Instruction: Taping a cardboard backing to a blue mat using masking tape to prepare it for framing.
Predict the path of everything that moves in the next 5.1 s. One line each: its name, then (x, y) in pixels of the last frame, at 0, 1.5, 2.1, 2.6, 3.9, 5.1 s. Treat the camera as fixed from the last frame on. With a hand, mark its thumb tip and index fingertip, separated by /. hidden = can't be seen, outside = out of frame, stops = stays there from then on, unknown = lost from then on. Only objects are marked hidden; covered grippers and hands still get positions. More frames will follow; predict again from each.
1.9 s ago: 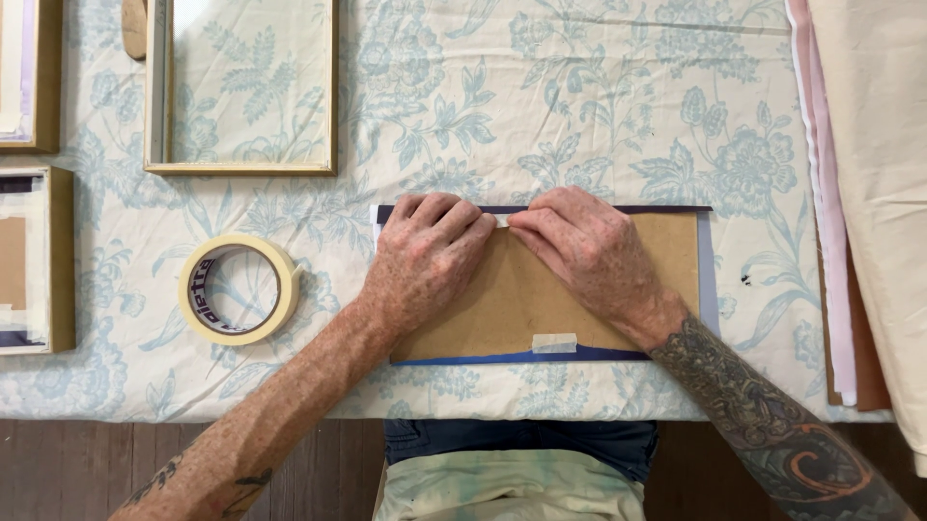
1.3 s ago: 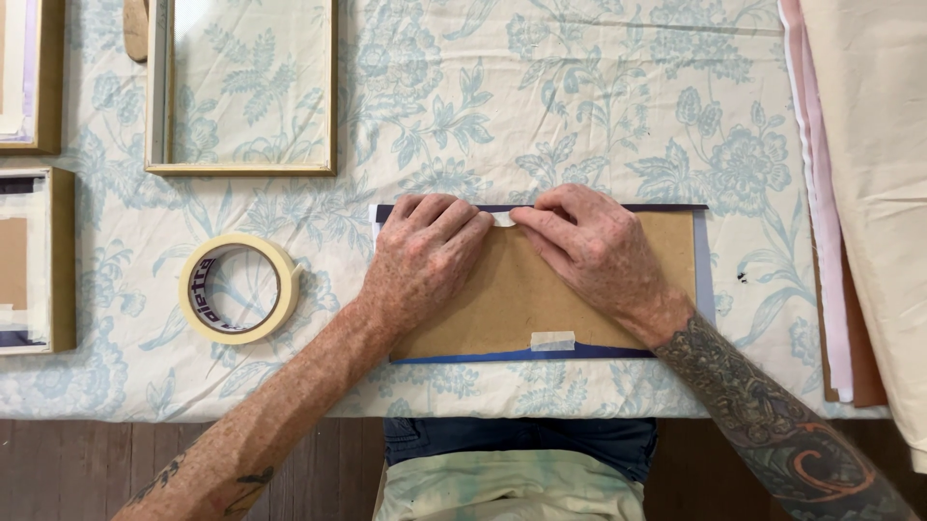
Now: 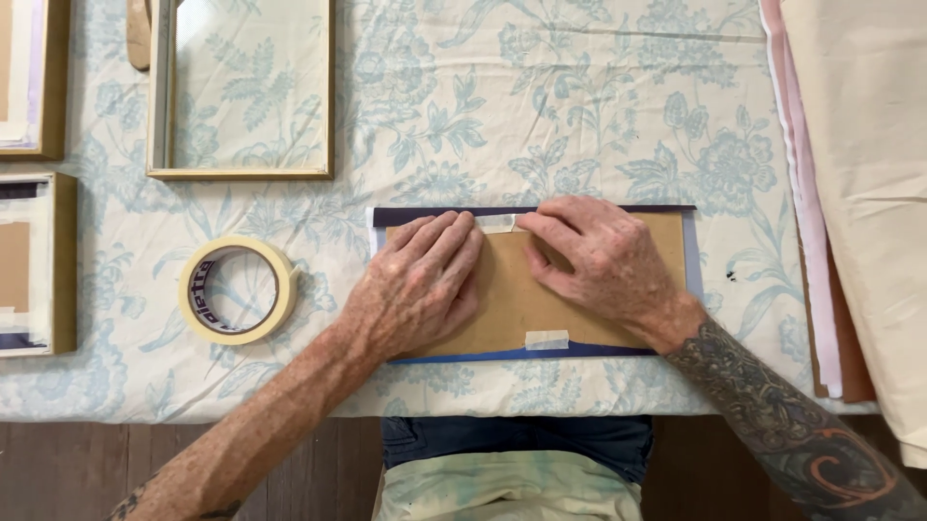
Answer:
roll of masking tape: (237, 289) (237, 289) (237, 289) (238, 299) hidden (275, 284)
left hand: (484, 273)/(485, 234) (495, 283)/(478, 238) (391, 302)/(388, 274) (288, 329)/(273, 278) (315, 310)/(327, 312) (631, 265)/(628, 271)
right hand: (529, 242)/(522, 223) (501, 224)/(511, 228) (467, 236)/(479, 235) (288, 304)/(272, 257) (315, 322)/(319, 308) (665, 259)/(672, 224)

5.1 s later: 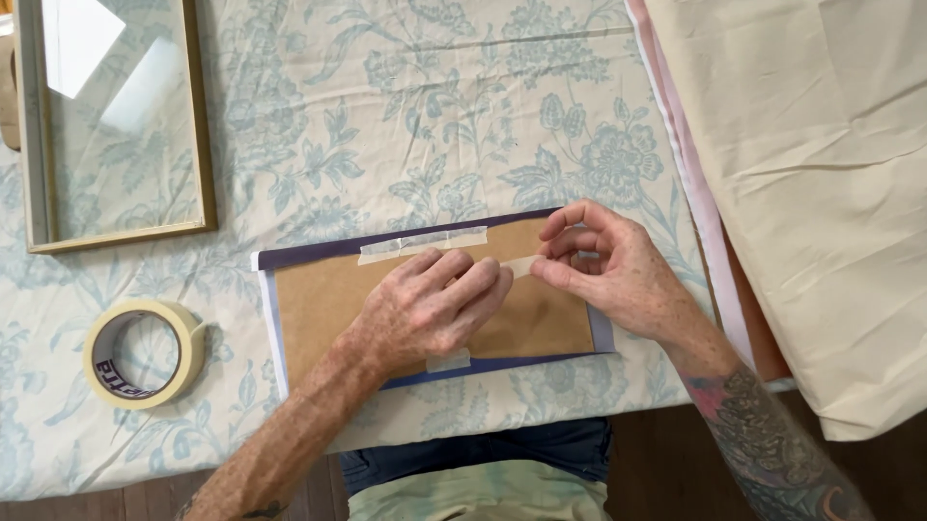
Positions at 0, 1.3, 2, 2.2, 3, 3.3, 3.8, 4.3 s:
short strip of masking tape: (520, 268) (508, 247) (501, 228) stops
left hand: (495, 282)/(497, 287) (488, 256)/(488, 255) (478, 252)/(481, 254) (474, 248)/(480, 248) (475, 242)/(478, 248) (471, 248)/(474, 250) (468, 246)/(473, 249) (485, 240)/(483, 231)
right hand: (536, 269)/(541, 232) (537, 248)/(530, 247) (531, 231)/(517, 229) (525, 230)/(517, 226) stops

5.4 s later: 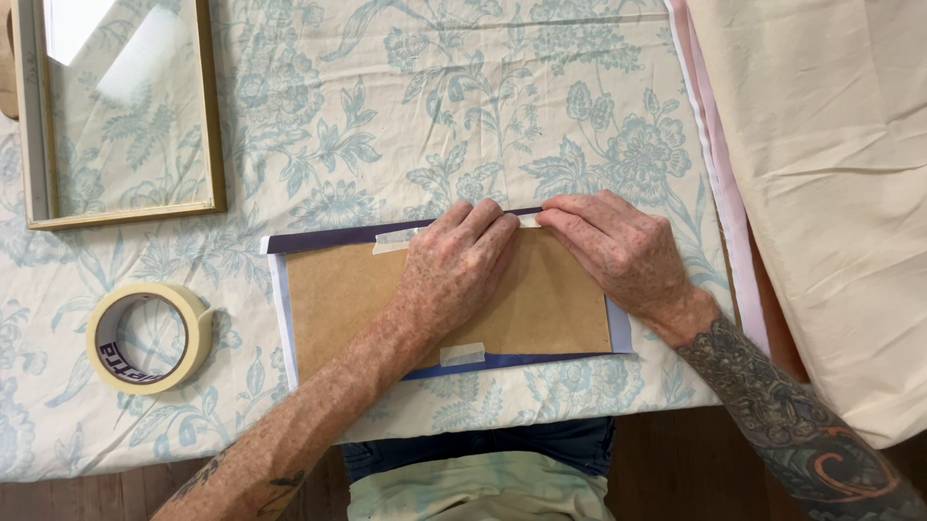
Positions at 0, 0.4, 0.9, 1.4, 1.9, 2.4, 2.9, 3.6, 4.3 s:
roll of masking tape: (148, 337) (148, 337) (148, 337) (148, 337) (148, 337) (148, 337) (148, 337) (147, 348) (149, 363)
left hand: (509, 230)/(508, 228) (505, 232)/(505, 231) (509, 236)/(508, 232) (516, 266)/(515, 239) (519, 278)/(516, 236) (524, 292)/(518, 240) (528, 291)/(514, 241) (216, 399)/(189, 356) (188, 400)/(163, 359)
right hand: (547, 220)/(541, 215) (546, 220)/(543, 215) (547, 221)/(543, 216) (553, 232)/(543, 223) (563, 240)/(543, 220) (560, 254)/(534, 231) (574, 242)/(551, 223) (549, 246)/(515, 222) (178, 364)/(161, 333)

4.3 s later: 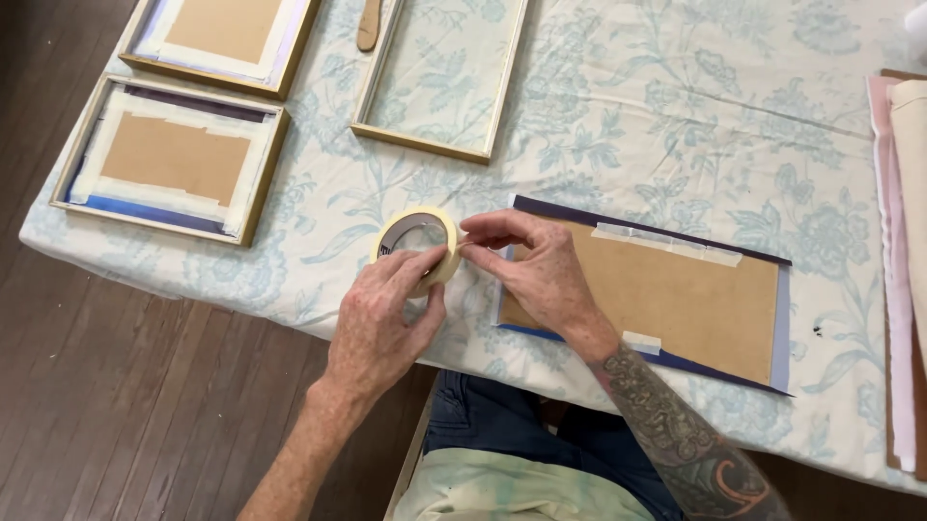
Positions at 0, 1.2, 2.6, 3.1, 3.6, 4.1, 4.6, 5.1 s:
roll of masking tape: (417, 249) (433, 237) (434, 224) stops
short strip of masking tape: hidden hidden (830, 301) (797, 267) (793, 259) (795, 254) (775, 250) (771, 252)
left hand: (439, 287)/(448, 245) (462, 242)/(463, 227) (817, 306)/(795, 313) (784, 267)/(784, 275) (779, 264)/(777, 263) (778, 256)/(783, 251) (754, 248)/(750, 257) (749, 249)/(748, 258)
right hand: (459, 253)/(460, 224) (486, 240)/(493, 226) (795, 325)/(820, 285) (822, 279)/(818, 275) (818, 263)/(809, 260) (809, 258)/(804, 258) (801, 257)/(793, 255) (792, 259)/(785, 257)

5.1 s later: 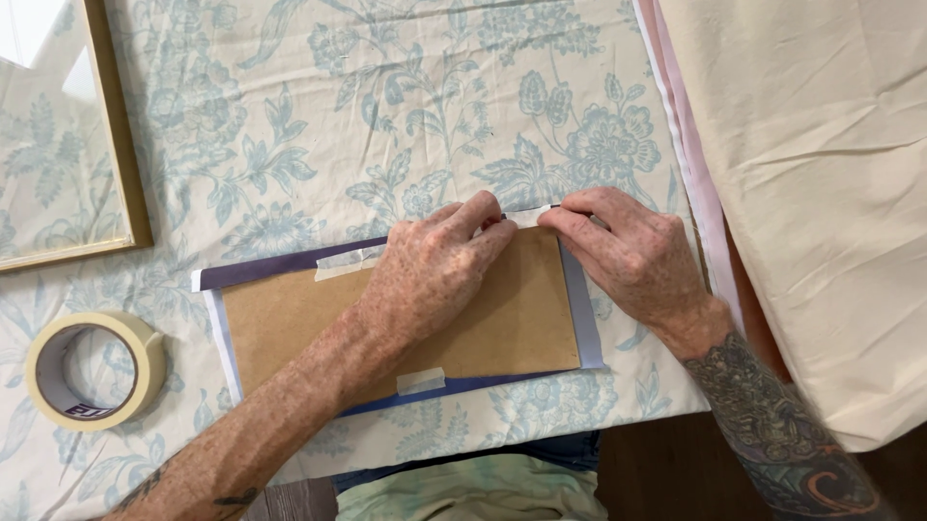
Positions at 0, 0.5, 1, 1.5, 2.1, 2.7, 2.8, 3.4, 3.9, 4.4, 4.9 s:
left hand: (497, 229)/(507, 234) (496, 227)/(503, 237) (496, 228)/(497, 240) (497, 225)/(493, 231) (509, 231)/(510, 215) (506, 228)/(505, 220) (506, 227)/(505, 221) (499, 229)/(502, 228) (498, 230)/(503, 228) (498, 232)/(505, 227) (499, 240)/(502, 236)
right hand: (558, 214)/(547, 217) (553, 213)/(545, 217) (551, 219)/(542, 215) (566, 225)/(545, 199) (538, 223)/(532, 211) (547, 214)/(542, 212) (547, 215)/(542, 212) (548, 219)/(543, 216) (548, 218)/(544, 216) (548, 220)/(544, 220) (553, 230)/(544, 226)

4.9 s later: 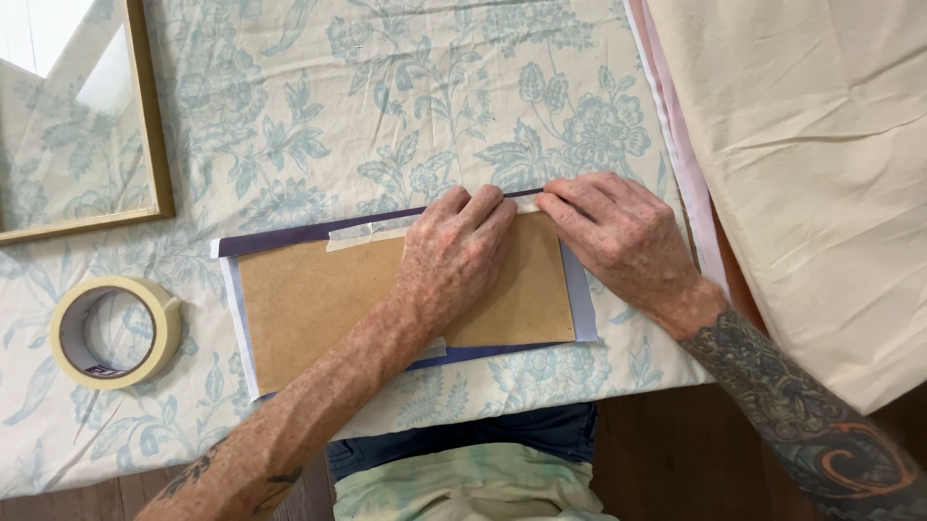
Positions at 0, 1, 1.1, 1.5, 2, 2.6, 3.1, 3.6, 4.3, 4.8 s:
roll of masking tape: (114, 331) (114, 331) (114, 331) (114, 331) (114, 331) (114, 331) (118, 326) (100, 358) (118, 362) (83, 355)
left hand: (502, 218)/(504, 215) (540, 269)/(506, 209) (539, 283)/(503, 219) (520, 283)/(497, 225) (529, 308)/(496, 231) (396, 382)/(384, 334) (179, 370)/(147, 330) (150, 374)/(121, 321) (163, 352)/(166, 342) (118, 347)/(129, 341)
right hand: (552, 206)/(544, 201) (560, 228)/(536, 213) (562, 226)/(536, 213) (547, 235)/(530, 218) (501, 199)/(529, 199) (489, 196)/(508, 200) (156, 342)/(110, 295) (181, 328)/(165, 307) (151, 362)/(140, 350) (99, 355)/(88, 358)

